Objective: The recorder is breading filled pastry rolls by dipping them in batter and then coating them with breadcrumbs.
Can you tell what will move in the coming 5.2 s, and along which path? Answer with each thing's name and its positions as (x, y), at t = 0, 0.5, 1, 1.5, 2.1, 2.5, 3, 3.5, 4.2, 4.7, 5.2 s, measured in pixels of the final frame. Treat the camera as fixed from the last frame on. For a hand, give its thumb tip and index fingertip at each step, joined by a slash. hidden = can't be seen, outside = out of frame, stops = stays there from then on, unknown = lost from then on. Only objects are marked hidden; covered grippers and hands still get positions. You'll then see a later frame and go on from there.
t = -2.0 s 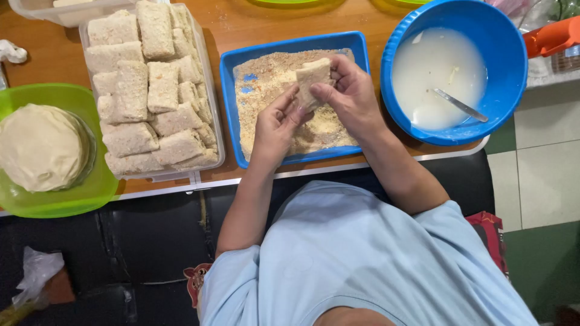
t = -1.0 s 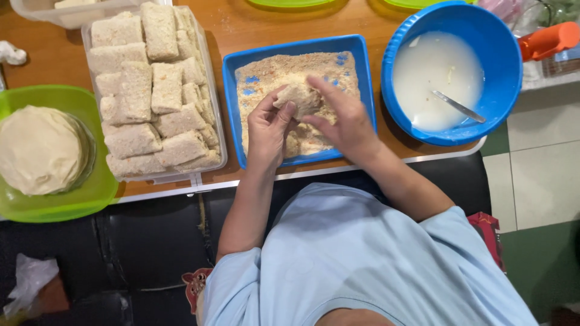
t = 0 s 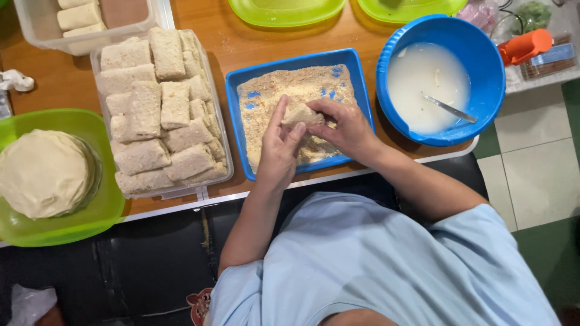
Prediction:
breadcrumb-coated pastry roll: (301, 116) (317, 100) hidden hidden hidden hidden hidden hidden hidden hidden hidden
left hand: (302, 126)/(288, 97) (297, 119)/(296, 92) (311, 132)/(314, 108) (315, 135)/(324, 116) (315, 135)/(323, 118) (315, 134)/(323, 116) (314, 134)/(323, 116) (310, 131)/(307, 107) (244, 134)/(261, 104) (260, 139)/(273, 109) (260, 139)/(278, 108)
right hand: (307, 129)/(308, 106) (327, 105)/(321, 98) unknown

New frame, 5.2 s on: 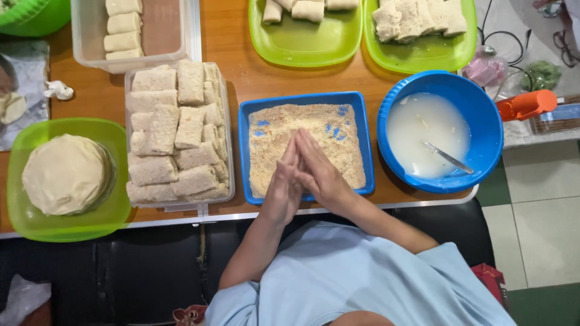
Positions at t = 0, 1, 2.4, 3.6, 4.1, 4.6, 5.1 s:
left hand: (276, 160)/(295, 134) (310, 160)/(308, 146) (300, 156)/(309, 140) (309, 156)/(310, 148) (307, 151)/(307, 146) (303, 162)/(305, 127) (295, 153)/(307, 131)
right hand: (295, 174)/(299, 135) (314, 153)/(313, 146) (318, 154)/(317, 149) (317, 162)/(308, 154) (316, 162)/(312, 152) (325, 155)/(315, 142) (305, 183)/(307, 132)

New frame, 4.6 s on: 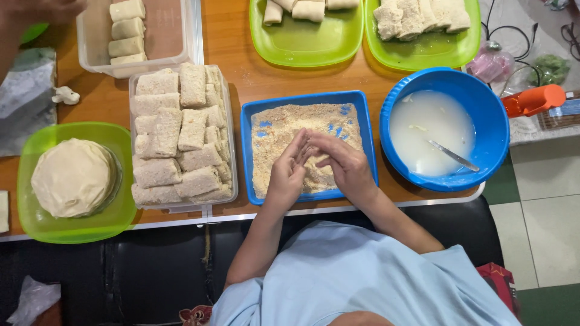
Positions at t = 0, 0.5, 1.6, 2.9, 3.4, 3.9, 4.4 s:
left hand: (302, 163)/(303, 128) (292, 154)/(304, 132) (310, 156)/(312, 153) (314, 159)/(311, 139) (296, 147)/(297, 123) (295, 153)/(294, 120) (307, 154)/(300, 124)
right hand: (322, 155)/(312, 143) (302, 184)/(304, 133) (325, 151)/(317, 141) (315, 146)/(315, 135) (328, 149)/(309, 135) (308, 163)/(308, 127) (306, 164)/(309, 129)

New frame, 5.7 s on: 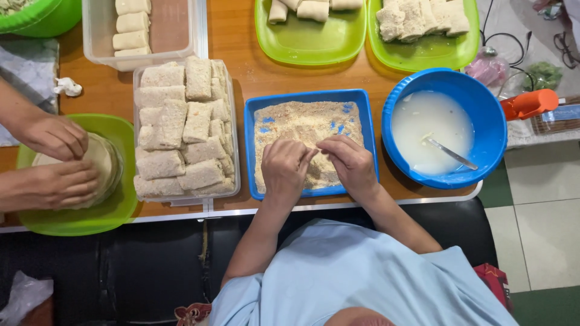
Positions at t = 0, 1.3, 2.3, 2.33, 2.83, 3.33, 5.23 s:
left hand: (315, 152)/(308, 152) (316, 150)/(315, 147) (303, 147)/(310, 133) (302, 149)/(310, 132) (304, 147)/(309, 129) (308, 149)/(303, 117) (324, 154)/(325, 133)
right hand: (327, 150)/(321, 142) (328, 152)/(329, 156) (323, 153)/(328, 151) (322, 154)/(330, 152) (326, 149)/(322, 140) (306, 185)/(308, 135) unknown

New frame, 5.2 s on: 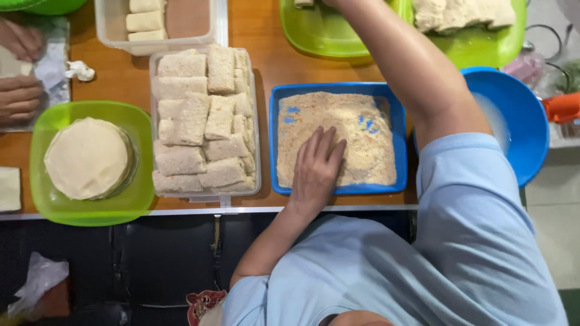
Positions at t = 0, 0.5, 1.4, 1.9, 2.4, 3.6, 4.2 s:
plain pastry roll: hidden hidden (350, 172) (372, 165) stops
metal spoon: (480, 166) (480, 166) (480, 166) (480, 166) (475, 157) (501, 147) (499, 153)
left hand: (341, 161)/(343, 140) (342, 160)/(343, 140) (344, 176)/(341, 138) (351, 165)/(353, 149) stops

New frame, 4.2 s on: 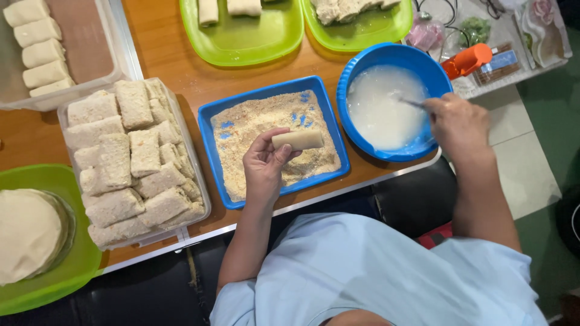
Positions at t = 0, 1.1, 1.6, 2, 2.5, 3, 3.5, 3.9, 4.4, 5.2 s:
metal spoon: (418, 105) (431, 133) (419, 94) (407, 125) (409, 97) (411, 110) (405, 113) (417, 112) (433, 93) (415, 88)
right hand: (435, 112)/(427, 108) (463, 139)/(443, 132) (444, 105)/(431, 102) (428, 123)/(415, 120) (431, 102)/(418, 98) (433, 116)/(422, 113) (423, 115)/(411, 110) (446, 117)/(432, 114) (463, 101)/(456, 102) (435, 93)/(426, 92)

